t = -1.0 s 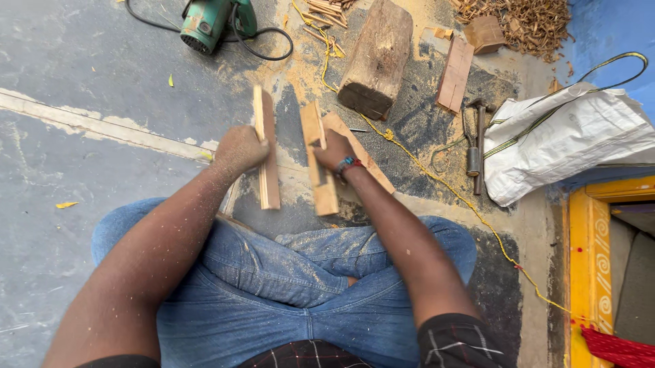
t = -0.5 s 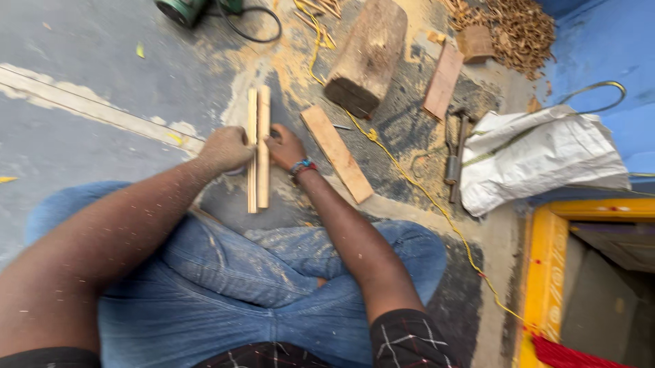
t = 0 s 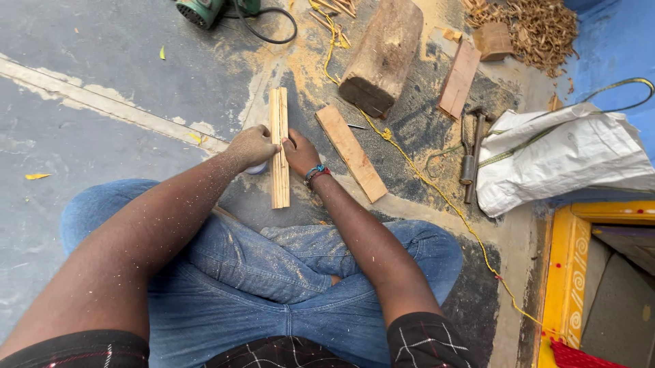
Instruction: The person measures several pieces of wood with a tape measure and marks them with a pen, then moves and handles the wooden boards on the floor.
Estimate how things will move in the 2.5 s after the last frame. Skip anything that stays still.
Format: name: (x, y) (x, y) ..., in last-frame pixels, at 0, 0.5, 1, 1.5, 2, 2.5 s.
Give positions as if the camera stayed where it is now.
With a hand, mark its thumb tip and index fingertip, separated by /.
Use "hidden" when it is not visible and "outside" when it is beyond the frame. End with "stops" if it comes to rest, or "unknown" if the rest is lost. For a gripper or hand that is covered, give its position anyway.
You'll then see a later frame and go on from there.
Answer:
short reddish wooden board: (351, 153) (351, 153) (351, 153) (351, 153) (346, 151) (365, 128)
left hand: (278, 148)/(265, 136) (280, 145)/(263, 135) (284, 162)/(267, 145) (280, 156)/(255, 148) (280, 154)/(258, 153) (275, 149)/(258, 147)
right hand: (284, 139)/(284, 134) (281, 140)/(282, 135) (278, 142)/(283, 136) (298, 155)/(302, 143) (340, 161)/(352, 140) (365, 125)/(352, 110)

